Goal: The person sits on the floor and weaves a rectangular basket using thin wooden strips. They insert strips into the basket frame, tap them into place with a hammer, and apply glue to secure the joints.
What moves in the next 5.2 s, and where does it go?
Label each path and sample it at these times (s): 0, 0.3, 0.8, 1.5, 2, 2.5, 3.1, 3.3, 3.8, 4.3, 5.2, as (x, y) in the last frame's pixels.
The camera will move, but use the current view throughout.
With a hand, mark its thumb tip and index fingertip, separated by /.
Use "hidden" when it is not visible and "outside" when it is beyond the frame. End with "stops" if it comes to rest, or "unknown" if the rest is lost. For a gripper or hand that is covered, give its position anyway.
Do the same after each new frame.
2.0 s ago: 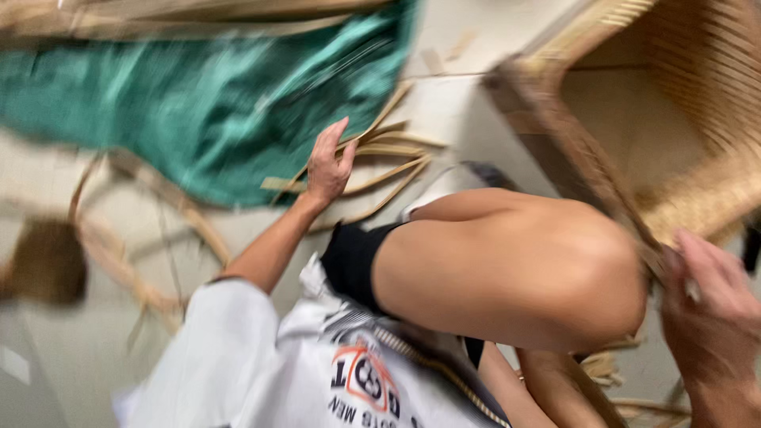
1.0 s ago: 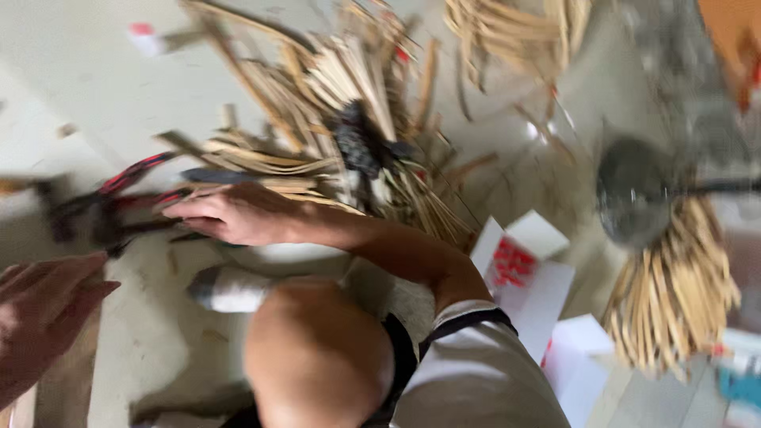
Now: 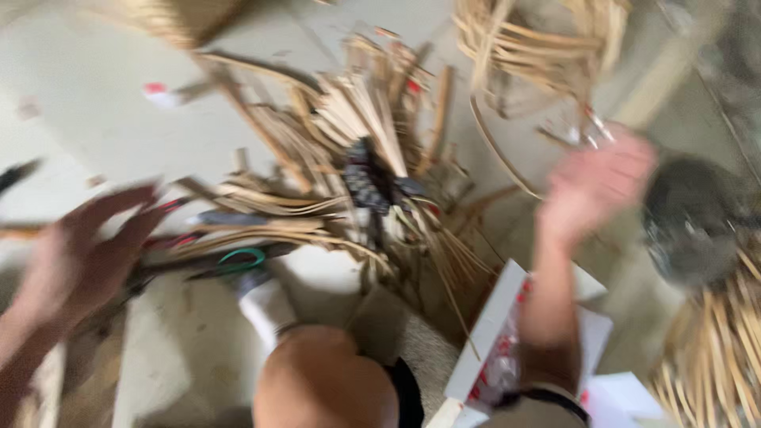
woven basket in wooden frame: (65, 369) (65, 369) (65, 369) (65, 369) outside outside (22, 281) (25, 281) (13, 290) (37, 275) (120, 243)
long bent bamboo rim strip: (505, 164) (345, 235) (130, 272) outside (30, 46) (232, 42) (123, 134) (166, 119) (150, 112) outside (42, 201)
left hand: (152, 220)/(148, 197) (111, 143)/(131, 116) outside outside outside outside outside/(44, 383) outside/(5, 376) outside outside (66, 395)/(55, 376)
right hand: (609, 154)/(618, 142) (549, 135)/(524, 132) (222, 63)/(212, 89) outside (48, 72)/(48, 50) (255, 74)/(249, 65) (147, 156)/(150, 147) (194, 166)/(192, 154) (162, 180)/(167, 165) (9, 151)/outside (44, 153)/(47, 139)

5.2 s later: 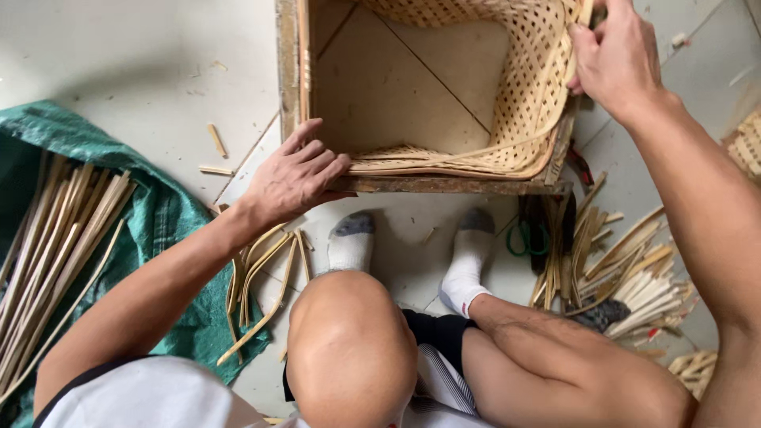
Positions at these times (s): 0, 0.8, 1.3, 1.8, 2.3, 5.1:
woven basket in wooden frame: (428, 83) (420, 109) (418, 112) (411, 113) (411, 114) (458, 86)
long bent bamboo rim strip: (565, 89) (568, 111) (563, 111) (537, 148) (537, 156) (429, 141)
left hand: (334, 179)/(342, 157) (340, 208)/(347, 185) (342, 207)/(345, 185) (348, 212)/(341, 186) (353, 208)/(341, 183) (323, 95)/(306, 30)
right hand: (577, 31)/(587, 21) (584, 56)/(576, 83) (585, 45)/(580, 58) (551, 80)/(546, 99) (547, 79)/(546, 86) unknown

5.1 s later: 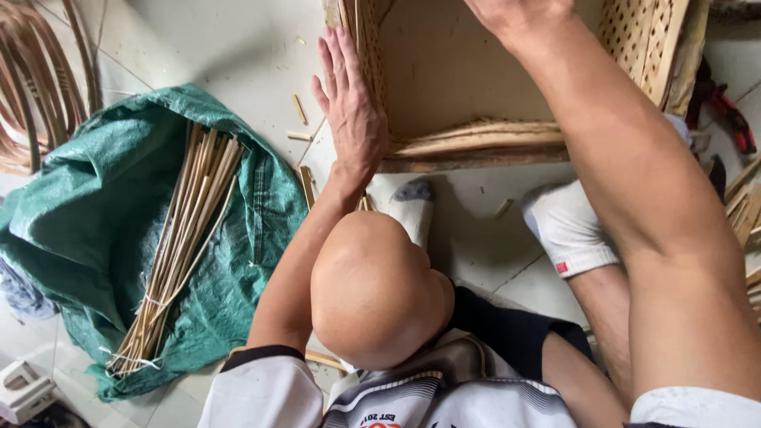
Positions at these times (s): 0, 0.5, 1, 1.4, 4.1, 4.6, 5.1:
woven basket in wooden frame: (505, 71) (519, 61) (521, 54) (502, 56) (473, 54) (473, 66) (472, 79)
long bent bamboo rim strip: (476, 133) (462, 131) outside outside outside outside outside
left hand: (363, 96)/(340, 37) (384, 75)/(327, 26) outside (344, 13)/outside outside unknown

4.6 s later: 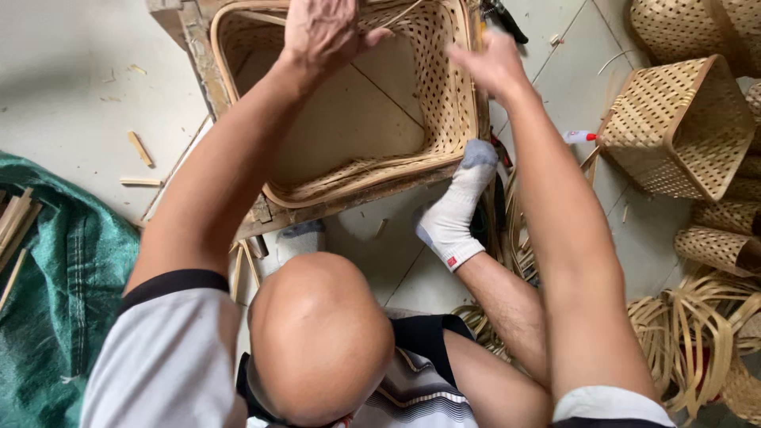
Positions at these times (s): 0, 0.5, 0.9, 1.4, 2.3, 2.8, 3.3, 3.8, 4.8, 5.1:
woven basket in wooden frame: (340, 101) (342, 109) (324, 123) (345, 114) (354, 112) (358, 122) (359, 124) (342, 142) (355, 137) (357, 145)
long bent bamboo rim strip: (334, 25) (384, 36) (320, 67) (331, 58) (345, 60) (353, 75) (350, 65) (408, 193) (416, 190) (413, 189)
dark-handled hammer: hidden (470, 218) (470, 218) (470, 218) (470, 218) (470, 218) (470, 218) (470, 218) (470, 218) (475, 201)
right hand: (453, 50)/(469, 49) (473, 157)/(458, 154) (451, 198)/(437, 170) (385, 207)/(375, 184) (394, 201)/(389, 190) (391, 204)/(393, 198) (390, 202)/(392, 194) (502, 175)/(504, 177) (481, 185)/(483, 185) (461, 219)/(471, 209)

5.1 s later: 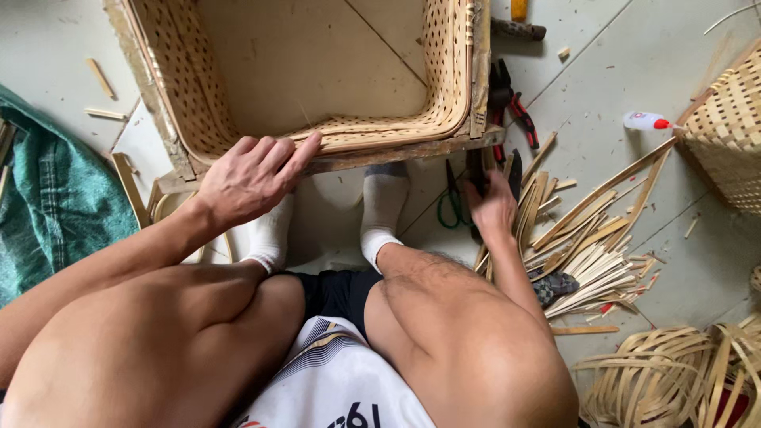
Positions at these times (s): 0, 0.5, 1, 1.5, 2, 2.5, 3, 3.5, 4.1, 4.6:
woven basket in wooden frame: (309, 71) (307, 60) (295, 43) (286, 47) (297, 40) (309, 24) (318, 31) (321, 40) (319, 30) (310, 21)
long bent bamboo rim strip: (380, 143) (370, 133) (358, 130) (326, 134) outside outside outside outside outside outside
dark-handled hammer: (478, 169) (563, 149) (440, 178) (439, 210) stops
left hand: (298, 174)/(315, 132) (283, 166)/(294, 120) (300, 178)/(292, 116) (237, 148)/(194, 151) (210, 179)/(183, 162) (201, 175)/(174, 166) (144, 153)/(163, 145) (157, 173)/(164, 164) (198, 175)/(182, 158) (200, 177)/(205, 154)
right hand: (468, 184)/(483, 174) (529, 188)/(534, 198) (460, 196)/(463, 178) (449, 225)/(456, 215) (451, 199)/(459, 186) (283, 176)/(290, 154) (289, 165)/(299, 146) (290, 154)/(301, 136) (288, 156)/(304, 142) (286, 147)/(297, 143)

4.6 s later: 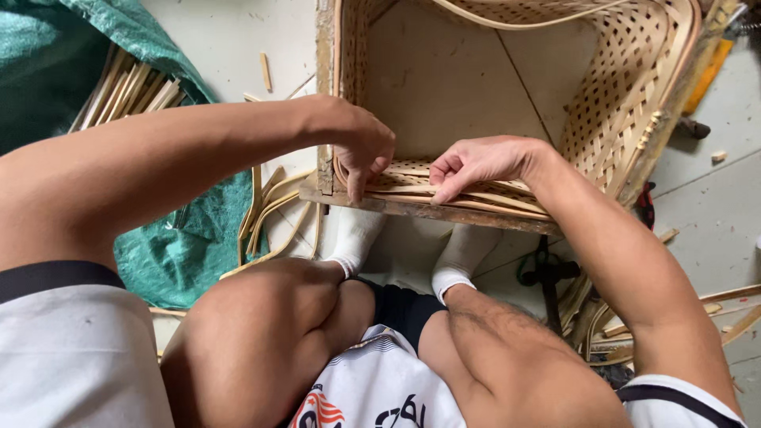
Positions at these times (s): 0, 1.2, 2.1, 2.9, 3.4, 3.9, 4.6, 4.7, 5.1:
woven basket in wooden frame: (499, 95) (456, 124) (475, 117) (494, 116) (474, 112) (472, 112) (479, 108) (489, 107) (489, 79)
long bent bamboo rim strip: (517, 26) (512, 210) (509, 205) (496, 204) (499, 203) (497, 202) (515, 25) (526, 34) (512, 3)
dark-handled hammer: (549, 285) (553, 286) (551, 270) (445, 239) (607, 328) (555, 297) (548, 310) stops
left hand: (353, 205)/(357, 181) (433, 214)/(477, 183) (431, 220)/(462, 177) (370, 211)/(371, 183) (448, 237)/(463, 184) (439, 236)/(459, 193) (425, 237)/(449, 201) (425, 235)/(450, 202) (354, 68)/outside
right hand: (438, 200)/(445, 196) (545, 296)/(561, 292) (556, 273)/(562, 248) (488, 259)/(478, 226) (591, 332)/(604, 325) (542, 307)/(557, 300) (491, 243)/(494, 205) (490, 243)/(493, 206) (499, 145)/(486, 124)

